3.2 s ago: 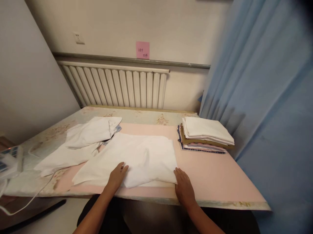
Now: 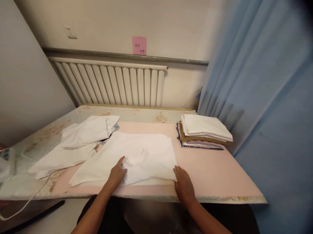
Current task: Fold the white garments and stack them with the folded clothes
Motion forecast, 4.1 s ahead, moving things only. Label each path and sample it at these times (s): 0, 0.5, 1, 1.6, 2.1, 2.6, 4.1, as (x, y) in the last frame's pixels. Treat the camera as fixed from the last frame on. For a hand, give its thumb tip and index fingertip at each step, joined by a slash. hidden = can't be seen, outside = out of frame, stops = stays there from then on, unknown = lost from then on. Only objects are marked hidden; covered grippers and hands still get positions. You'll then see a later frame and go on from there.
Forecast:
left hand: (124, 170)/(124, 157) (124, 170)/(124, 161) (149, 169)/(150, 161) stops

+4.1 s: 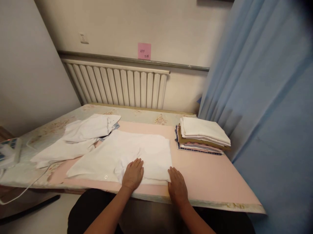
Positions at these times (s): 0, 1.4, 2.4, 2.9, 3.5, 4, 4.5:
left hand: (142, 168)/(144, 161) (142, 168)/(144, 161) (143, 168)/(145, 161) (142, 168)/(144, 162) (142, 168)/(144, 161) (135, 168)/(136, 159) (125, 166)/(126, 160)
right hand: (173, 182)/(168, 171) (173, 182)/(168, 170) (175, 187)/(172, 172) (172, 183)/(168, 178) (155, 171)/(152, 163) stops

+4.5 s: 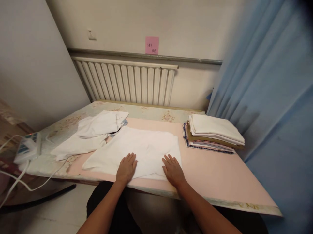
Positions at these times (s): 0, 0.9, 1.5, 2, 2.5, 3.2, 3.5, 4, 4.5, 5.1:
right hand: (165, 166)/(162, 159) (179, 176)/(170, 166) (184, 180)/(175, 167) (182, 176)/(173, 163) (185, 178)/(179, 163) (181, 177)/(175, 164) (183, 150)/(179, 146) (174, 137)/(172, 136) (178, 137)/(177, 135) (173, 152)/(173, 147)

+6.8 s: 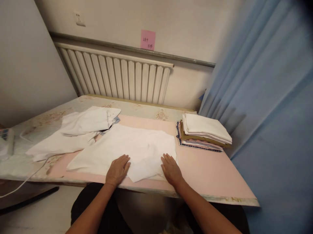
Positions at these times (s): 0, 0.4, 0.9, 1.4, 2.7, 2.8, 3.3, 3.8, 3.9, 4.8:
left hand: (129, 163)/(131, 158) (124, 164)/(124, 163) (129, 169)/(128, 171) (130, 163)/(129, 166) (132, 162)/(131, 160) (132, 161)/(131, 160) (134, 162)/(135, 164) (139, 166)/(140, 158) (139, 165)/(141, 158) (144, 165)/(142, 155)

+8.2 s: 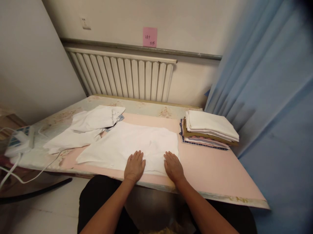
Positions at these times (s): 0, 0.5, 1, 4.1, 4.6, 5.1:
white shirt: (135, 148) (135, 148) (135, 148) (135, 148) (138, 148) (155, 147)
right hand: (166, 161)/(163, 155) (166, 161)/(164, 155) (166, 161)/(164, 156) (140, 171)/(137, 162) (134, 175)/(132, 163) unknown

